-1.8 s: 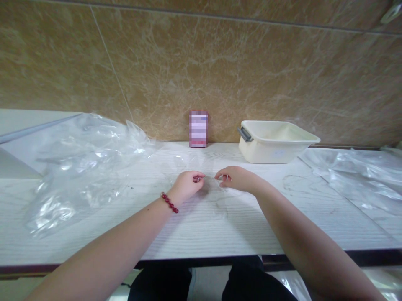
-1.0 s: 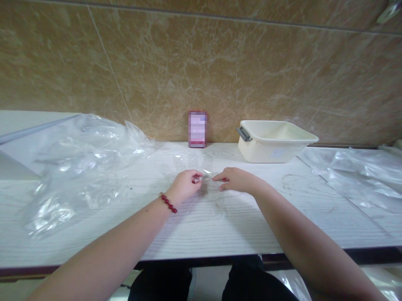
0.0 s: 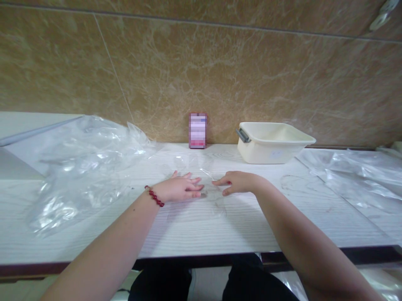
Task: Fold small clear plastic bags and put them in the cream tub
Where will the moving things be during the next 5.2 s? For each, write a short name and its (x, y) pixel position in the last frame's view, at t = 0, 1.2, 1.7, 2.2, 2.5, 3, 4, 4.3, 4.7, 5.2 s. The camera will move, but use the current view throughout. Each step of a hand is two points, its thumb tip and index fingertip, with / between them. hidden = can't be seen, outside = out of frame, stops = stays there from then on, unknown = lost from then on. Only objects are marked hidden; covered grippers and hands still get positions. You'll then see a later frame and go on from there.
left hand: (201, 195)/(205, 191) (194, 194)/(198, 194) (165, 166)/(161, 165) (169, 164)/(167, 165) (178, 174)/(171, 163) (174, 179)/(175, 171) (178, 179)/(179, 176) (179, 180)/(178, 177) stops
right hand: (224, 195)/(212, 183) (221, 194)/(212, 178) (222, 191)/(211, 174) (218, 186)/(211, 173) (215, 184)/(210, 174) (214, 182)/(209, 173) (195, 186)/(191, 168) (190, 184)/(187, 171) (189, 181)/(187, 172) (187, 169)/(189, 175)

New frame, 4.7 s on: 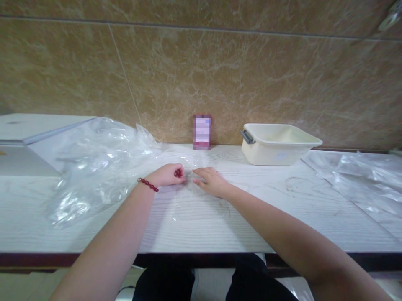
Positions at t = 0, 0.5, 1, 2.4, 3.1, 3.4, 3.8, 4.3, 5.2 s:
small clear plastic bag: (200, 187) (198, 187) (197, 187) (196, 187) (197, 187) (196, 186) (196, 186) (199, 180) (199, 170)
left hand: (184, 180)/(182, 178) (182, 182)/(182, 178) (179, 178)/(182, 172) (179, 184)/(180, 169) (177, 185)/(179, 170) (180, 175)/(180, 165) (183, 172)/(186, 164) (186, 168)/(188, 164) (189, 168)/(189, 168)
right hand: (194, 180)/(192, 172) (192, 169)/(193, 175) (194, 174)/(195, 178) (196, 175)/(196, 172) (202, 172)/(201, 169) (207, 179)/(207, 178) (199, 217)/(200, 219) (201, 207)/(199, 206) (215, 188)/(204, 168)

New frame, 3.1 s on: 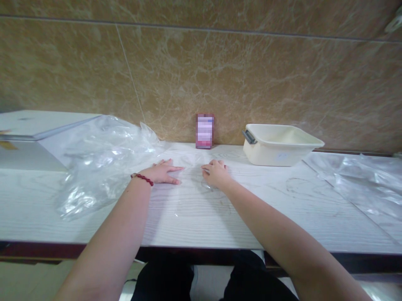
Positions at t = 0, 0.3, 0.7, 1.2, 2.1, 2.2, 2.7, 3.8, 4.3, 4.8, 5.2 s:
small clear plastic bag: (199, 185) (198, 184) (198, 184) (201, 178) (201, 168) stops
left hand: (179, 182)/(181, 168) (182, 173)/(182, 163) (186, 170)/(188, 162) (188, 166)/(191, 163) (192, 166)/(191, 166) (191, 164)/(190, 164) (190, 163)/(188, 164) (182, 163)/(178, 156) (184, 158)/(181, 153) (185, 159)/(182, 154) (187, 158)/(184, 153)
right hand: (204, 171)/(203, 167) (208, 177)/(209, 176) (200, 213)/(201, 215) (202, 203)/(201, 203) (217, 186)/(206, 167) (214, 185)/(206, 171) (211, 171)/(207, 170) (217, 166)/(218, 161) (219, 168)/(215, 160) (219, 171)/(218, 160) (219, 170)/(212, 159)

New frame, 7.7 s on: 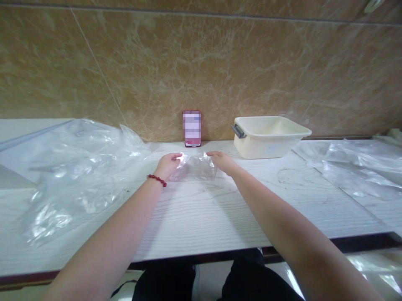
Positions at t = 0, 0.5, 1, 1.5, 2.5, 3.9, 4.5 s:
left hand: (181, 161)/(183, 155) (182, 161)/(181, 154) (175, 157)/(173, 150) (189, 161)/(191, 155) (204, 175)/(203, 163) unknown
right hand: (213, 157)/(206, 155) (208, 159)/(206, 153) (211, 163)/(207, 152) (210, 163)/(207, 152) (206, 162)/(203, 154) (215, 176)/(212, 176) (215, 174)/(213, 174)

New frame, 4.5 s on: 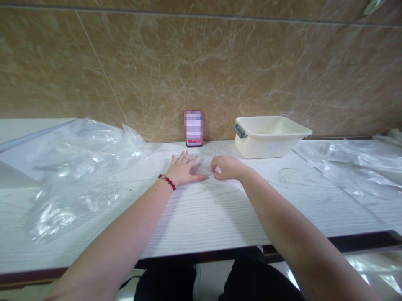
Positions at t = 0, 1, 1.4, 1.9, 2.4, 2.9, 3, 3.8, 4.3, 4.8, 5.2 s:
small clear plastic bag: (201, 166) (199, 161) (199, 161) (198, 161) (197, 159) (196, 158) (196, 158) (196, 158) (198, 163) (203, 166) (205, 164)
left hand: (203, 177)/(199, 158) (196, 159)/(202, 158) (194, 157)/(201, 153) (192, 153)/(201, 148) (188, 152)/(196, 144) (186, 154)/(193, 146) (186, 155)/(193, 147) (185, 156)/(191, 147) (187, 160)/(193, 155) (186, 161)/(192, 150) (193, 161)/(194, 154)
right hand: (217, 174)/(215, 174) (216, 151)/(214, 153) (217, 148)/(220, 150) (216, 148)/(220, 148) (212, 155)/(206, 158) (209, 159)/(207, 161) (210, 157)/(207, 161) (208, 159)/(206, 159) (210, 158)/(208, 156) (212, 156)/(210, 155) (214, 154)/(211, 151)

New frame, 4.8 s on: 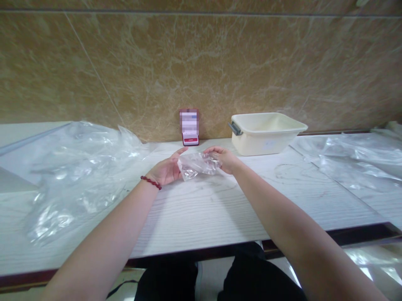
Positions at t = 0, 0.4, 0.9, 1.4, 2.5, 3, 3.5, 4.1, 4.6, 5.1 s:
small clear plastic bag: (199, 165) (202, 162) (196, 157) (196, 156) (194, 156) (196, 161) (198, 165) (199, 164) (198, 170) (200, 171)
left hand: (181, 160)/(188, 148) (189, 160)/(190, 153) (185, 156)/(186, 152) (187, 158)/(185, 151) (187, 160)/(186, 149) (189, 167)/(188, 152) (190, 169)/(191, 156) (187, 167)/(190, 153) (189, 171)/(192, 161) (188, 170)/(191, 165)
right hand: (208, 155)/(206, 153) (210, 152)/(207, 149) (203, 163)/(204, 152) (205, 156)/(207, 151) (204, 156)/(206, 157) (205, 158)/(209, 160) (208, 162)/(207, 153) (211, 159)/(204, 158) (216, 168)/(207, 168) (217, 162)/(208, 163)

